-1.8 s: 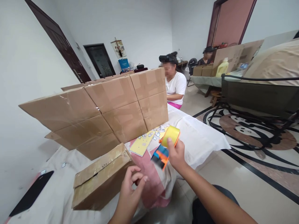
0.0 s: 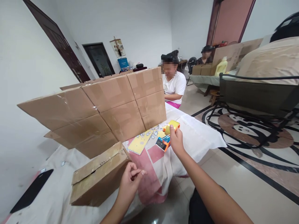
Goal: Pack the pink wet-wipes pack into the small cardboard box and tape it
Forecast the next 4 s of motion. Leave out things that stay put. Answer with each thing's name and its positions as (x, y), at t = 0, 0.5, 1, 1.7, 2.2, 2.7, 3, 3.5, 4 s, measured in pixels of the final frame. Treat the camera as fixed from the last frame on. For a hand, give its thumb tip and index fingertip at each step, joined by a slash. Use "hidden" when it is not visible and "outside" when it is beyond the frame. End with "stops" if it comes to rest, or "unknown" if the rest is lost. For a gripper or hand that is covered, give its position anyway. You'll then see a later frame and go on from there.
orange and blue tape dispenser with yellowish roll: (168, 136) (166, 142) stops
strip of clear tape: (145, 174) (138, 172) (128, 168) (119, 160) (100, 168) (88, 164) (86, 167) (86, 167) (85, 169)
left hand: (144, 169)/(135, 172) (137, 167)/(128, 171) (125, 164)/(116, 169) (116, 163)/(105, 170) (92, 162)/(90, 158) (72, 163)/(71, 159) (84, 171)/(89, 161) (84, 172)/(90, 162) (86, 178)/(88, 158)
right hand: (170, 125)/(168, 131) (164, 131)/(165, 136) (168, 132)/(171, 134) (123, 155)/(122, 157) (109, 174)/(103, 177) (99, 158)/(103, 162) (86, 165)/(91, 169) (88, 165)/(90, 170) (88, 169)/(90, 171)

